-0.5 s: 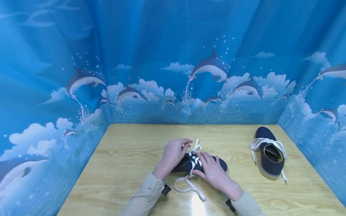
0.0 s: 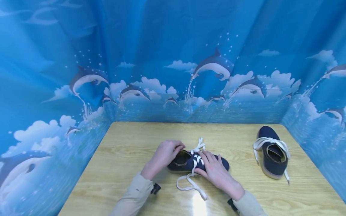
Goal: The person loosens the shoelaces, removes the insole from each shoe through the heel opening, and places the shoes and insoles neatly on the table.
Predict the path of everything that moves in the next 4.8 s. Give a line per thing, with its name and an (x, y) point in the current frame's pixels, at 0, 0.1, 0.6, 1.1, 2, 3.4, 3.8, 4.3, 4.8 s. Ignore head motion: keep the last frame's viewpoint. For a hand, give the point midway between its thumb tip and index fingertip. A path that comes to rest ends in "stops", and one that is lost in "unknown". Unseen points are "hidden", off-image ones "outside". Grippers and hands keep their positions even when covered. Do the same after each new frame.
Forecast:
black insole: hidden hidden hidden hidden hidden (180, 157) (175, 155) (177, 156) (172, 155)
left hand: (183, 148) (184, 150) (181, 150) (184, 155) (185, 153) (182, 150) (171, 146) (181, 160) (171, 156)

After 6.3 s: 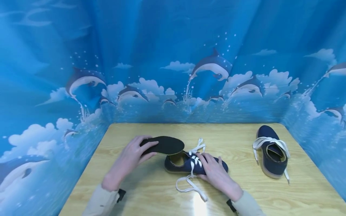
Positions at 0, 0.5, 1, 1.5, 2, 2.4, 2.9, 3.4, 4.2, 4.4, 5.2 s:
black insole: (162, 145) (149, 142) (149, 159) (148, 158) (142, 151) stops
left hand: (156, 149) (149, 145) (150, 157) (151, 166) (142, 159) (144, 157) (167, 145) (191, 151) (191, 155) (189, 157) (184, 162)
right hand: (195, 164) (195, 164) (195, 164) (195, 164) (195, 164) (196, 164) (189, 178) (190, 184) (207, 174) (209, 170) (210, 157)

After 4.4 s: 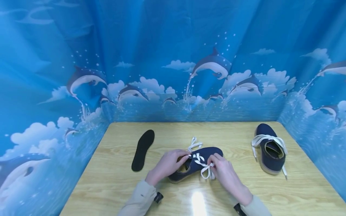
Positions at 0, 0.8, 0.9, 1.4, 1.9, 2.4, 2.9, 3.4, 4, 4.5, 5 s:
navy canvas shoe with white laces: (196, 164) (199, 167) (200, 167) (200, 167) (200, 167) (200, 167) (214, 161) (227, 149) (229, 142) stops
left hand: (190, 155) (185, 160) (185, 160) (185, 162) (187, 167) (191, 165) (207, 160) (220, 148) (222, 141) (219, 142) (220, 147)
right hand: (210, 167) (210, 155) (210, 154) (210, 155) (209, 158) (208, 161) (224, 156) (235, 144) (238, 137) (249, 137) (269, 152)

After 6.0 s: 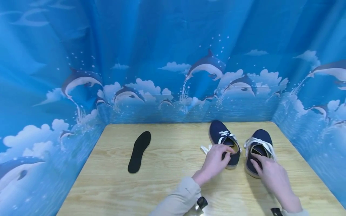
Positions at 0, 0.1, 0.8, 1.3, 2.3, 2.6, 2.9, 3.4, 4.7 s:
navy canvas shoe with white laces: (260, 152) (259, 153) (259, 154) (253, 167) (251, 173) (247, 177) (240, 180) (228, 180) (194, 171)
left hand: (232, 153) (235, 154) (257, 169) (243, 174) (241, 172) (234, 175) (226, 176) (212, 173) (178, 165)
right hand: (253, 157) (255, 155) (262, 147) (257, 158) (265, 159) (263, 166) (258, 175) (247, 183) (211, 171)

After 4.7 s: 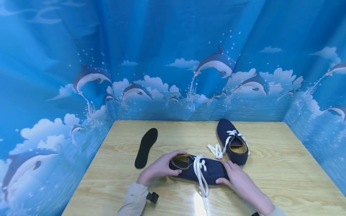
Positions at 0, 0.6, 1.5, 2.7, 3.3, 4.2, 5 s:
navy canvas shoe with white laces: (200, 170) (194, 162) stops
left hand: (184, 163) (178, 156) (178, 155) (186, 151) (184, 149) (185, 147) (184, 146)
right hand: (217, 170) (211, 160) (197, 157) stops

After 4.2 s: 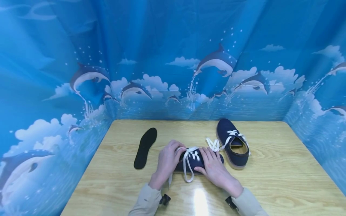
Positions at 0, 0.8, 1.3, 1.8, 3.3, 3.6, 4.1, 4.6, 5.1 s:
left hand: (185, 148) (184, 147) (187, 150) (178, 141) (183, 143) (186, 150) (185, 149) (183, 144) (186, 148)

